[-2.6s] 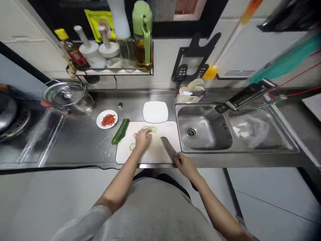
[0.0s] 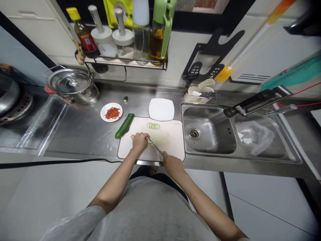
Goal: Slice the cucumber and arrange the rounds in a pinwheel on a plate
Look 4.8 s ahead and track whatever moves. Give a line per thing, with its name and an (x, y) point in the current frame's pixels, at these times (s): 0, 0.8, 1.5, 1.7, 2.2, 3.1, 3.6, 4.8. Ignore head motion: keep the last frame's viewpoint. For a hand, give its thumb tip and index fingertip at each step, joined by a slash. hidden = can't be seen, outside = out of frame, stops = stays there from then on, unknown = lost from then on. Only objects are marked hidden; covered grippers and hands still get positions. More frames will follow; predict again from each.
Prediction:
kitchen knife with black handle: (158, 149) (158, 148) (162, 153) (163, 153) (163, 153) (177, 150) (175, 149) (158, 150)
round cucumber slice: (150, 141) (151, 140) (151, 141) (144, 143) (137, 142) (136, 143) hidden hidden
round cucumber slice: (149, 125) (149, 125) (149, 125) (149, 125) (149, 125) (152, 132) (153, 137) (149, 141)
left hand: (145, 137)/(149, 138) (146, 139)/(150, 138) (146, 140)/(149, 140) (140, 142)/(142, 142) (134, 141)/(136, 138) (157, 127)/(158, 124) (150, 136)/(153, 135) (144, 138)/(149, 138)
right hand: (166, 159)/(164, 156) (168, 157)/(164, 155) (173, 165)/(169, 162) (173, 164)/(169, 163) (171, 163)/(169, 161) (181, 158)/(179, 156) (180, 157)/(178, 153) (165, 158)/(162, 154)

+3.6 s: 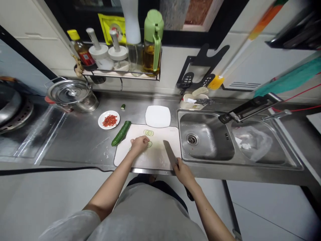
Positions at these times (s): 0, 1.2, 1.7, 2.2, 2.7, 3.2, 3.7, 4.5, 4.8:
kitchen knife with black handle: (172, 156) (154, 157) (153, 158) (153, 157) (153, 157) (152, 157) (153, 158) (159, 164) (159, 164)
round cucumber slice: (149, 144) (145, 148) (146, 148) (146, 148) (146, 148) (145, 148) (145, 148) (146, 148) (146, 152)
left hand: (146, 143)/(149, 142) (140, 145)/(145, 145) (141, 145)/(145, 145) (141, 144)/(145, 145) (141, 144)/(145, 145) (140, 145)/(145, 146) (141, 145)/(145, 145) (143, 147)/(144, 146) (144, 151)/(145, 152)
right hand: (176, 164)/(175, 160) (161, 166)/(158, 162) (161, 167)/(158, 162) (161, 166)/(159, 163) (161, 166)/(159, 163) (160, 167)/(158, 163) (161, 168)/(158, 164) (170, 177)/(166, 173) (170, 176)/(167, 174)

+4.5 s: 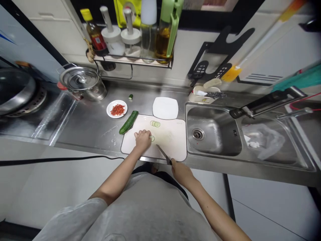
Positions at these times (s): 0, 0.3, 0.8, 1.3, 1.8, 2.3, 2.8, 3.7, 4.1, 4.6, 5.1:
kitchen knife with black handle: (165, 155) (165, 154) (165, 153) (166, 154) (177, 146) (179, 147) (171, 149) (165, 149) stops
round cucumber slice: (152, 139) (152, 142) (143, 141) (140, 139) stops
round cucumber slice: (152, 123) (152, 123) (152, 123) (152, 123) (154, 128) (155, 134) (157, 139) stops
left hand: (149, 138)/(150, 137) (150, 141)/(151, 142) (140, 141)/(141, 141) (137, 139)/(138, 137) (156, 128)/(156, 123) (157, 126)/(158, 125) (153, 138)/(156, 137) stops
right hand: (174, 167)/(171, 163) (175, 165)/(172, 164) (175, 163)/(171, 162) (175, 163)/(171, 162) (183, 156)/(182, 154) (185, 156)/(184, 154) (180, 159)/(178, 157) (173, 156)/(172, 156) stops

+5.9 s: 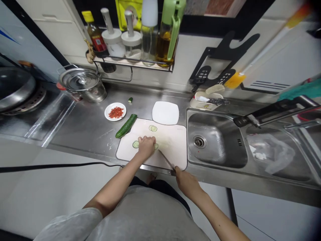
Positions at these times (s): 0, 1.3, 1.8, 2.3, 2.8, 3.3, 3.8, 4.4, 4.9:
kitchen knife with black handle: (167, 160) (168, 156) (173, 157) (173, 157) (174, 157) (174, 158) (163, 156) (159, 154) (158, 155)
round cucumber slice: (154, 129) (154, 129) (154, 128) (155, 128) (155, 128) (154, 134) (150, 145) stops
left hand: (152, 143)/(155, 144) (148, 134)/(148, 131) (152, 129)/(154, 126) (153, 128)/(154, 126) (154, 128)/(156, 127) (154, 134)/(154, 132) (145, 144)/(148, 142) stops
right hand: (181, 175)/(175, 168) (176, 167)/(175, 166) (180, 169)/(179, 165) (181, 169)/(180, 166) (181, 169)/(180, 167) (180, 168)/(179, 166) (171, 168)/(171, 166) (166, 164)/(166, 164) (166, 165)/(165, 164)

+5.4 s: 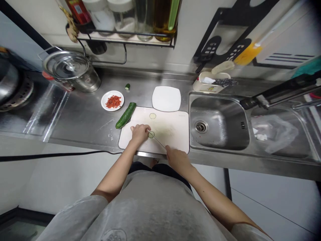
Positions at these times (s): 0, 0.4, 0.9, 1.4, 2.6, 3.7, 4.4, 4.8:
kitchen knife with black handle: (161, 144) (160, 143) (161, 144) (166, 149) (167, 148) (173, 143) (163, 145) (161, 143)
round cucumber slice: (151, 135) (151, 134) (151, 134) (152, 135) (139, 133) (136, 134) hidden hidden
round cucumber slice: (152, 116) (152, 116) (152, 116) (152, 116) (152, 116) (156, 120) (151, 135) (152, 135)
left hand: (146, 131)/(150, 131) (147, 131)/(150, 131) (146, 131)/(150, 131) (149, 133)/(150, 132) (135, 133)/(136, 133) (155, 121)/(155, 120) (146, 131)/(149, 129) (146, 131)/(150, 129)
right hand: (169, 153)/(167, 150) (168, 154)/(167, 151) (172, 154)/(168, 151) (181, 161)/(176, 159) (178, 157)/(174, 156) (181, 153)/(179, 149) (171, 155)/(170, 154) (169, 154)/(168, 153)

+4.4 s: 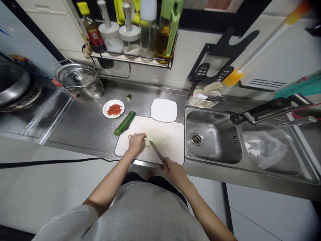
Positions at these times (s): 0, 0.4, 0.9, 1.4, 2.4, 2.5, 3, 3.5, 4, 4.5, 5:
kitchen knife with black handle: (158, 153) (156, 152) (156, 152) (156, 153) (156, 154) (156, 154) (158, 156) (179, 152) (181, 139) (180, 138) (180, 136)
right hand: (166, 164)/(165, 163) (164, 163)/(163, 162) (163, 162)/(162, 161) (163, 162)/(162, 160) (165, 165)/(162, 161) (165, 165)/(162, 161) (169, 168)/(166, 166) (182, 160)/(181, 162) (182, 144)/(187, 139) (180, 143)/(186, 140) (179, 143)/(184, 139)

